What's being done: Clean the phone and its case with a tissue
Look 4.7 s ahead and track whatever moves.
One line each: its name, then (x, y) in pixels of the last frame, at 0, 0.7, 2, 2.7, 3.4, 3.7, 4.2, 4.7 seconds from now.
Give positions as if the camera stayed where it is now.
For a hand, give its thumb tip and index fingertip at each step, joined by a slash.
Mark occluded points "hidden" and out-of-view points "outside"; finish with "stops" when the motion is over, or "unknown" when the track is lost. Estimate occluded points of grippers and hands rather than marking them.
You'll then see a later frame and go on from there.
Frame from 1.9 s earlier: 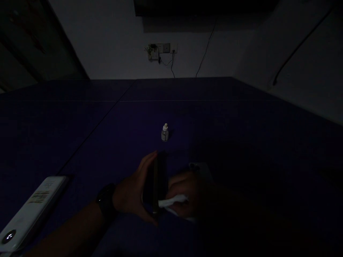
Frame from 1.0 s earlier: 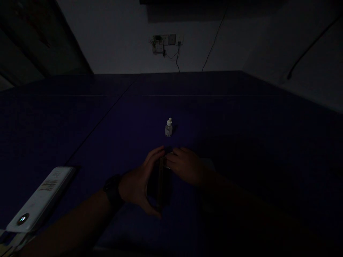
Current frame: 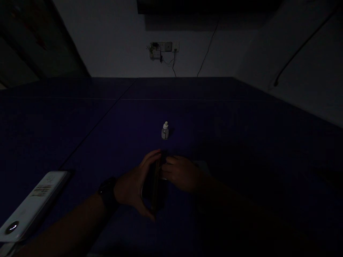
white tissue: (163, 178) (164, 177) hidden (167, 174) (166, 183) (166, 179) (166, 185) (185, 166)
right hand: (163, 175)/(162, 177) (163, 177)/(162, 179) (161, 195)/(162, 195) (163, 191)/(165, 192) (162, 202)/(164, 203) (162, 196)/(162, 197) (160, 208)/(163, 210) (183, 162)/(173, 159)

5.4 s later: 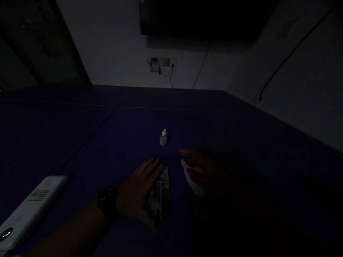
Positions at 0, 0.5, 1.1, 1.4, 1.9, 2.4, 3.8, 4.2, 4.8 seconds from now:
white tissue: (192, 178) (172, 172) (170, 185) (170, 180) (171, 185) (171, 180) (170, 182) (171, 189) (172, 189)
left hand: (153, 239)/(164, 167) (149, 235)/(158, 164) (152, 231)/(158, 165) (151, 231)/(158, 164) (151, 231)/(158, 165) (151, 232)/(159, 165) (151, 231)/(158, 165) stops
right hand: (188, 169)/(186, 168) (170, 176)/(162, 168) (169, 180)/(161, 178) (170, 179)/(161, 176) (171, 181)/(161, 178) (175, 183)/(162, 173) (176, 181)/(163, 175) stops

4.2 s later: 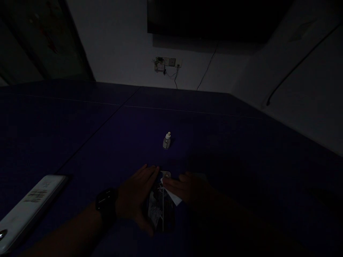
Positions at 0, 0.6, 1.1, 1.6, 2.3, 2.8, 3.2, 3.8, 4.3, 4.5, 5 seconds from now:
white tissue: (173, 196) (174, 195) (174, 187) (176, 199) (163, 197) (164, 196) (162, 193) (161, 191) (165, 180) (174, 180) (167, 180)
left hand: (151, 242)/(160, 170) (152, 240)/(160, 170) (150, 244)/(160, 170) (150, 243)/(158, 166) (150, 237)/(157, 167) (164, 232)/(177, 220) (161, 230)/(175, 212) (159, 233)/(175, 215) (158, 233)/(175, 214) (160, 233)/(175, 215) (162, 234)/(175, 216)
right hand: (178, 188)/(164, 182) (178, 187)/(164, 182) (179, 184)/(165, 179) (178, 194)/(163, 188) (162, 193)/(152, 188) (165, 193)/(153, 187) (163, 188)/(151, 182) (160, 184)/(150, 181) (167, 177)/(155, 174) (177, 177)/(161, 174) (172, 175)/(158, 172)

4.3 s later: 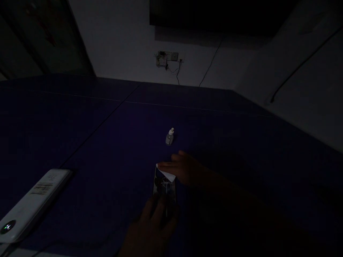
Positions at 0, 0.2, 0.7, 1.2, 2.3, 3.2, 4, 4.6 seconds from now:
white tissue: (168, 176) (177, 175) (170, 175) (165, 182) (172, 191) (183, 200) (177, 198) (178, 198)
left hand: (162, 226)/(179, 208) (164, 225)/(179, 209) (165, 227)/(178, 210) (165, 225)/(178, 209) (161, 223)/(177, 209) (154, 230)/(160, 164) (156, 231)/(160, 163) (155, 235)/(160, 164)
right hand: (170, 172)/(158, 169) (180, 172)/(164, 169) (175, 171)/(161, 167) (161, 179)/(152, 177) (176, 186)/(162, 183) (180, 199)/(168, 194) (179, 195)/(167, 190) (179, 195)/(168, 190)

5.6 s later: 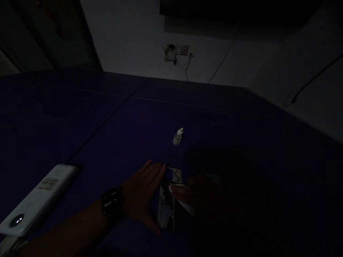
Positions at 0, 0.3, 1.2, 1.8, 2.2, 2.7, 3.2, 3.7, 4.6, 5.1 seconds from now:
white tissue: (185, 204) (187, 201) (192, 198) (185, 197) (189, 198) (183, 204) (189, 196) (188, 205) (187, 196) (184, 208)

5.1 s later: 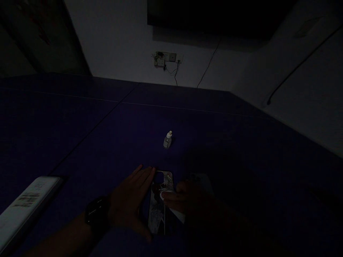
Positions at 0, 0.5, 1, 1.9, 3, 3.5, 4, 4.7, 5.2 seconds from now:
white tissue: (176, 210) (177, 200) (180, 208) (180, 201) (172, 211) (163, 210) (160, 210) (168, 209) (164, 205)
right hand: (177, 206)/(162, 201) (178, 201)/(165, 195) (178, 207)/(165, 201) (180, 201)/(165, 194) (174, 208)/(159, 200) (168, 207)/(154, 199) (166, 204)/(152, 197) (168, 205)/(157, 197) (168, 203)/(156, 197)

